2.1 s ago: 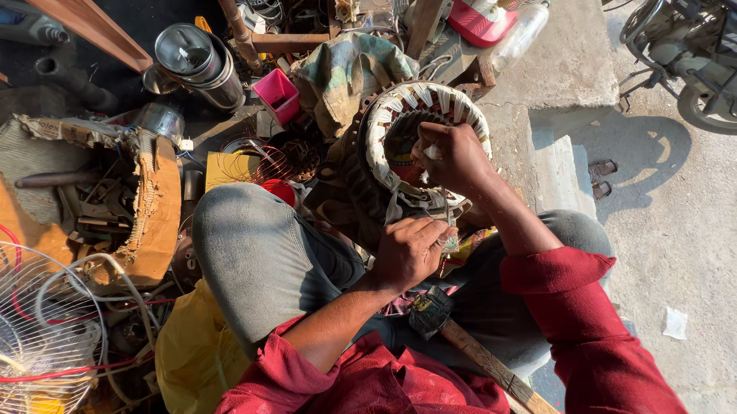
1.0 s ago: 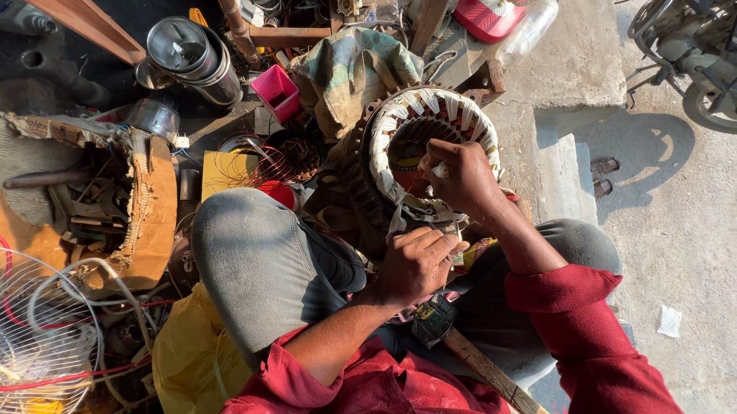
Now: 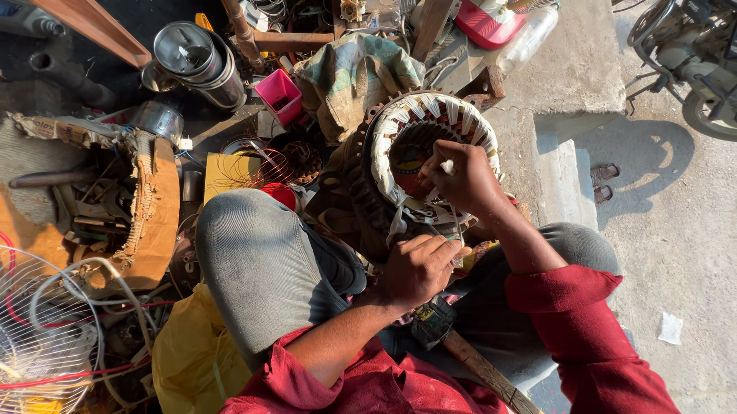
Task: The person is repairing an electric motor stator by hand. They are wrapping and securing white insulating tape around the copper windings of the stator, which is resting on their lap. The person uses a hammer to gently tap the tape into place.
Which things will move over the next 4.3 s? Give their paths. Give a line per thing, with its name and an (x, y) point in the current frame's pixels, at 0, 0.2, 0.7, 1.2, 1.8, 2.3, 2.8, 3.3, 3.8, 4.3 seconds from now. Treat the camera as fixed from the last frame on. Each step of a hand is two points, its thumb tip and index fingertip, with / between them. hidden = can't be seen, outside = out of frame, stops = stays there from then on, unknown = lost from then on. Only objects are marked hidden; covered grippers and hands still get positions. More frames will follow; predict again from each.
white insulating tape strip: (397, 222) (397, 222) (397, 222) (397, 222) (398, 224) (398, 218) (387, 207) (371, 221) (453, 225) (453, 225)
left hand: (461, 251)/(458, 247) (459, 256)/(459, 247) (442, 255)/(440, 238) (421, 251)/(410, 243) (424, 271)/(401, 258) (412, 238)/(393, 214) (378, 206)/(371, 199) (385, 208)/(369, 196) (417, 172)/(416, 163) (406, 182)/(409, 162)
right hand: (427, 171)/(433, 175) (428, 182)/(435, 181) (422, 165)/(437, 159) (430, 187)/(417, 185) (424, 189)/(422, 191) (414, 193)/(414, 191) (423, 185)/(418, 182) (448, 148)/(443, 149) (444, 179)/(440, 166) (453, 167)/(444, 155)

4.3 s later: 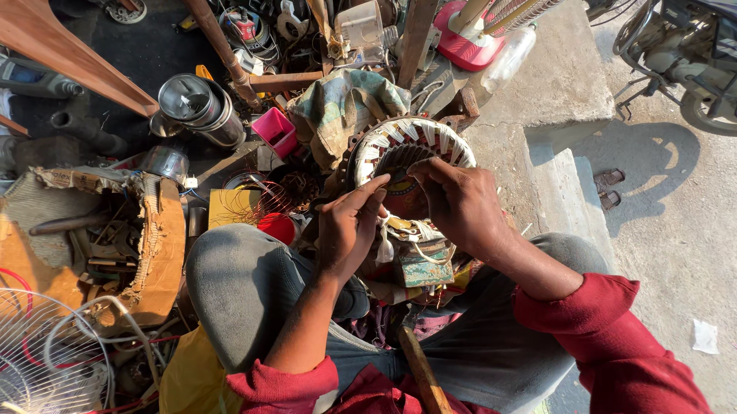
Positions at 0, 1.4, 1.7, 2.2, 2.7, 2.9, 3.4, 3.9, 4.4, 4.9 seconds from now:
white insulating tape strip: (385, 244) (397, 209) (391, 219) (390, 216) (380, 222) (377, 224) (377, 223) (378, 221) (361, 216) (342, 245)
thin copper wire loop: (398, 182) (407, 194) (408, 188) (414, 191) (408, 188) (406, 179) (402, 185) (403, 201) (399, 209) (405, 211)
left hand: (383, 197)/(385, 178) (393, 242)/(367, 247) (376, 252)/(361, 264) (373, 258)/(350, 260) (370, 253)/(343, 254) (369, 254)/(342, 255) (368, 254)/(340, 254) (368, 256)/(341, 258) (362, 242)/(339, 254) (357, 232)/(342, 246)
right hand: (423, 179)/(413, 169) (429, 183)/(424, 178) (431, 180)/(424, 175) (427, 189)/(422, 191) (426, 178)/(420, 179) (429, 173)/(421, 167) (418, 176)/(416, 180) (418, 193)/(412, 195) stops

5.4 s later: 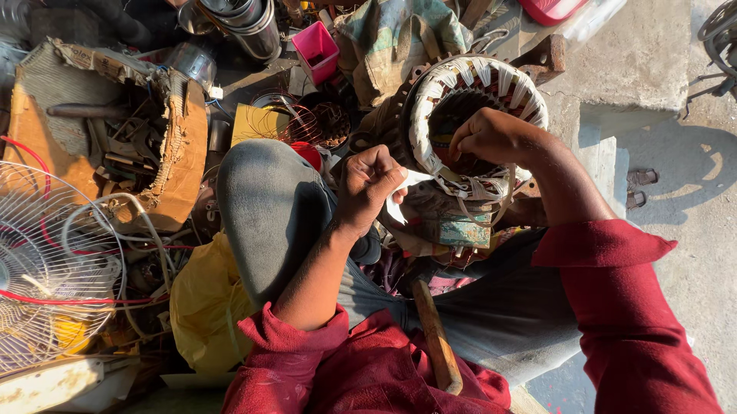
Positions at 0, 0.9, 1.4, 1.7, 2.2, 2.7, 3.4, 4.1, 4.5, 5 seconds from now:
white insulating tape strip: (403, 186) (426, 183) (423, 182) (424, 186) (427, 182) (430, 187) (430, 190) (419, 178) (416, 180) (412, 179)
left hand: (403, 171)/(385, 184) (436, 207)/(431, 186) (436, 211)/(428, 187) (441, 228)/(436, 201) (441, 227)/(440, 190) (440, 218)/(424, 194) (444, 229)/(442, 200) (427, 201)/(420, 177) stops
right hand: (465, 149)/(451, 156) (464, 148)/(456, 151) (463, 154)/(450, 157) (458, 150)/(445, 155) (455, 160)/(449, 160) (452, 161)/(442, 163) (474, 152)/(464, 158) (461, 157)/(450, 163) (454, 157)/(446, 156) (507, 181)/(468, 158)

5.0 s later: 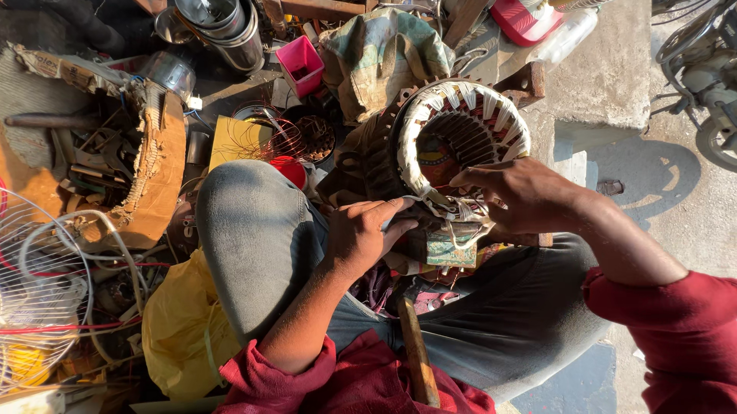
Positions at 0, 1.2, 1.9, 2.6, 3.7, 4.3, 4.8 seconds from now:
right hand: (494, 204)/(457, 180) (460, 166)/(458, 166) (459, 180)/(451, 168) (449, 164)/(438, 178) (445, 169)/(438, 168) (447, 185)/(439, 171) (445, 179)/(441, 171)

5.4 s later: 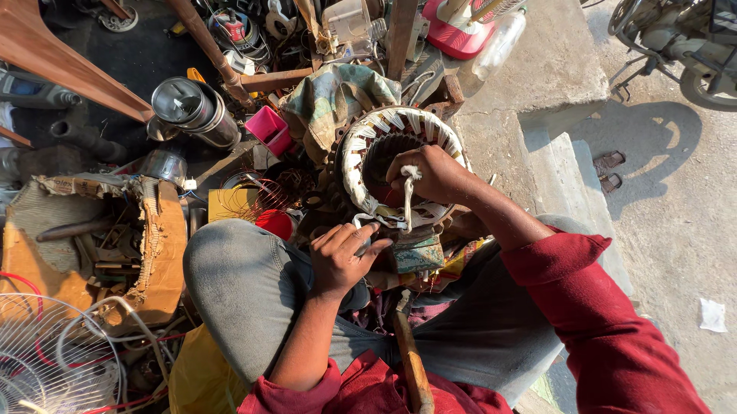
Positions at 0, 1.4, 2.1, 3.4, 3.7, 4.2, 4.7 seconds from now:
white insulating tape strip: (360, 222) (369, 229) (403, 212) (399, 207) (398, 205) (394, 203) (400, 208)
left hand: (387, 238)/(373, 225) (386, 287)/(370, 284) (419, 235)/(407, 219) (409, 226)/(392, 194) (401, 220)/(377, 209) (408, 226)/(392, 190) (403, 226)/(390, 207)
right hand: (398, 187)/(392, 180) (404, 208)/(405, 191) (416, 208)/(436, 195) (413, 209)/(446, 204) (422, 209)/(452, 208) (409, 212)/(443, 204) (418, 213)/(452, 208)

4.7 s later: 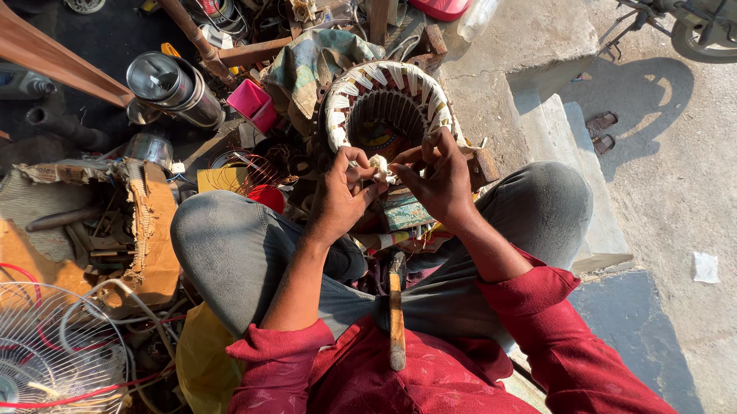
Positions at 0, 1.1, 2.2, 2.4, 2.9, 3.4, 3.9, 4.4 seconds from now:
left hand: (384, 185)/(368, 166) (386, 183)/(370, 125) (380, 183)/(358, 155) (384, 192)/(363, 146) (386, 187)/(355, 174) (387, 195)/(366, 169) (384, 200)/(367, 172) (373, 194)/(351, 176)
right hand: (396, 168)/(428, 159) (396, 180)/(397, 176) (394, 194)/(395, 189) (393, 197)/(393, 190) (394, 195)/(397, 190) (396, 188)/(394, 183) (395, 191)/(393, 188) (386, 200)/(386, 191)

